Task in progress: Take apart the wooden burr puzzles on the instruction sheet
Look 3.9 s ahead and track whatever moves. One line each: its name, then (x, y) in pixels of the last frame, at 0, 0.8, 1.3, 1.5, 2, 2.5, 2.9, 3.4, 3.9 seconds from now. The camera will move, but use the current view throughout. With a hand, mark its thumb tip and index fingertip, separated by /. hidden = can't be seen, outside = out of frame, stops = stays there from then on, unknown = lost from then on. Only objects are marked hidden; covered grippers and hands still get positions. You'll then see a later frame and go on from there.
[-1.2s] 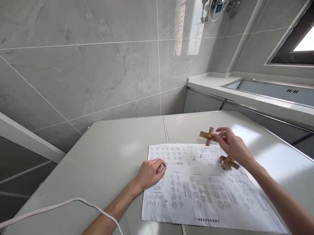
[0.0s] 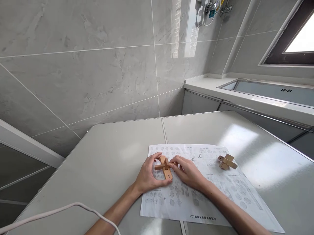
left hand: (170, 181)/(162, 153) (171, 182)/(164, 156) (171, 183)/(165, 157) (172, 181)/(165, 158) (171, 182)/(165, 160) (172, 184)/(166, 160) (173, 185)/(166, 158) (171, 177)/(167, 156) (169, 174)/(170, 158)
right hand: (171, 164)/(171, 167) (172, 165)/(170, 166) (172, 166)/(169, 168) (172, 166)/(169, 169) (172, 166)/(169, 169) (171, 168)/(169, 169) (172, 167)/(169, 169) (176, 165)/(176, 166) (171, 168)/(178, 177)

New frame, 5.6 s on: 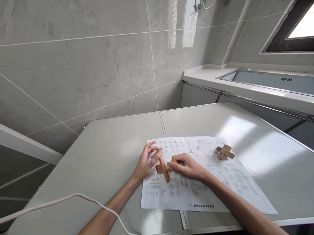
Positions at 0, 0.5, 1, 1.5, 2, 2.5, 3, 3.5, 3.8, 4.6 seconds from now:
reddish-brown slotted wooden puzzle piece: (158, 153) (156, 151) (155, 150) (155, 144) stops
reddish-brown slotted wooden puzzle piece: (164, 169) (168, 158) (169, 158) (168, 159) (160, 160) (159, 158) (157, 157) (158, 157) (155, 157) (148, 150)
reddish-brown C-notched wooden puzzle piece: (165, 168) (169, 157) (170, 157) (169, 158) (169, 158) (169, 157) (168, 156) (168, 157) (168, 157) (171, 149)
left hand: (158, 154)/(156, 143) (160, 159)/(151, 142) (157, 154)/(154, 140) (158, 153)/(168, 148) (157, 154)/(163, 149) (157, 154)/(161, 147) (157, 154)/(159, 145) (157, 156)/(160, 145) (157, 155)/(159, 145) (148, 148)/(147, 143)
right hand: (168, 164)/(179, 172) (174, 151)/(181, 162) (173, 151)/(181, 162) (174, 153)/(178, 165) (172, 155)/(178, 166) (172, 154)/(177, 166) (172, 154)/(177, 166) (172, 154)/(176, 166) (172, 153)/(177, 165) (174, 148)/(178, 157)

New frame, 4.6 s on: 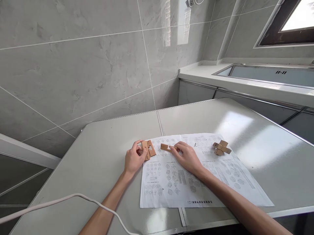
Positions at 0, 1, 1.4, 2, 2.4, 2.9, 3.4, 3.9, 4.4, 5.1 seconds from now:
reddish-brown slotted wooden puzzle piece: (151, 148) (152, 149) (155, 154) (153, 153) (151, 152) (150, 152) stops
reddish-brown slotted wooden puzzle piece: (146, 150) (146, 152) (149, 158) hidden hidden hidden (143, 154) stops
reddish-brown C-notched wooden puzzle piece: (168, 148) (164, 152) (159, 152) (158, 151) (156, 149) (155, 153) (153, 150) stops
pale notched wooden puzzle block: (222, 148) (222, 148) (222, 148) (222, 148) (222, 148) (222, 148) (215, 149) (167, 163) (168, 171) (168, 167)
pale notched wooden puzzle block: (223, 148) (223, 148) (223, 148) (223, 148) (223, 148) (223, 148) (214, 149) (166, 163) (167, 171) (168, 167)
pale notched wooden puzzle block: (221, 149) (221, 149) (221, 149) (221, 149) (221, 149) (221, 149) (214, 149) (166, 164) (168, 171) (168, 169)
left hand: (145, 148)/(144, 143) (156, 156)/(151, 141) (162, 167)/(159, 144) (162, 160)/(157, 143) (161, 157)/(153, 141) (163, 163)/(161, 149) (169, 171)/(171, 163) (169, 179)/(171, 156) (176, 187)/(169, 152) (175, 181)/(170, 155)
right hand: (171, 147)/(176, 155) (167, 161)/(168, 157) (167, 162)/(162, 156) (166, 162)/(160, 156) (166, 162)/(160, 156) (213, 158)/(211, 154) (218, 148)/(221, 156) (171, 168)/(170, 170) (172, 166)/(178, 178) (173, 170)/(175, 177)

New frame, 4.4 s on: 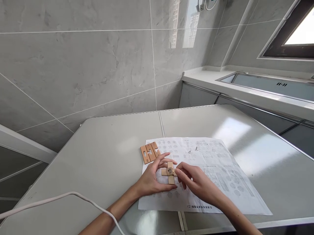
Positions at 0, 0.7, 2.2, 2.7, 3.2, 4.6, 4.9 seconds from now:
pale notched wooden puzzle block: (170, 172) (171, 169) (173, 176) (174, 173) (171, 170) (172, 179) (171, 174)
pale notched wooden puzzle block: (170, 173) (171, 170) (172, 177) (173, 175) (172, 171) (173, 181) (172, 177)
left hand: (178, 190)/(172, 154) (177, 184)/(172, 156) (180, 196)/(177, 165) (177, 193)/(178, 164) (180, 189)/(176, 160) (179, 197)/(175, 173) (178, 188)/(175, 171)
right hand: (175, 168)/(180, 181) (176, 172)/(177, 179) (178, 179)/(178, 185) (179, 176)/(173, 178) (175, 175)/(174, 176) (177, 182)/(175, 181) (177, 178)/(175, 174)

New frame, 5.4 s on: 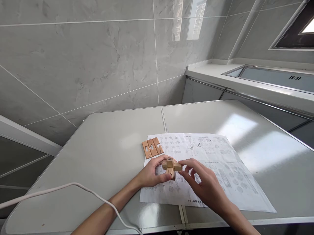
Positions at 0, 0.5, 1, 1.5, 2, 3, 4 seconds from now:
pale notched wooden puzzle block: (171, 165) (172, 169) (184, 174) (186, 170) (187, 171) (191, 169) (163, 164)
pale notched wooden puzzle block: (172, 166) (174, 169) (170, 167) (174, 165) (177, 169) (184, 172) (159, 168)
pale notched wooden puzzle block: (171, 171) (171, 173) (169, 170) (175, 171) (177, 176) (177, 173) (157, 171)
left hand: (174, 178)/(175, 165) (176, 180)/(176, 169) (173, 171)/(174, 168) (179, 186)/(176, 161) (181, 193)/(179, 165) (182, 191)/(180, 165) (167, 172)/(169, 147)
right hand: (181, 170)/(178, 166) (175, 180)/(172, 159) (188, 179)/(182, 163) (186, 176)/(187, 162) (186, 175)/(184, 163) (193, 175)/(197, 176) (168, 167)/(165, 166)

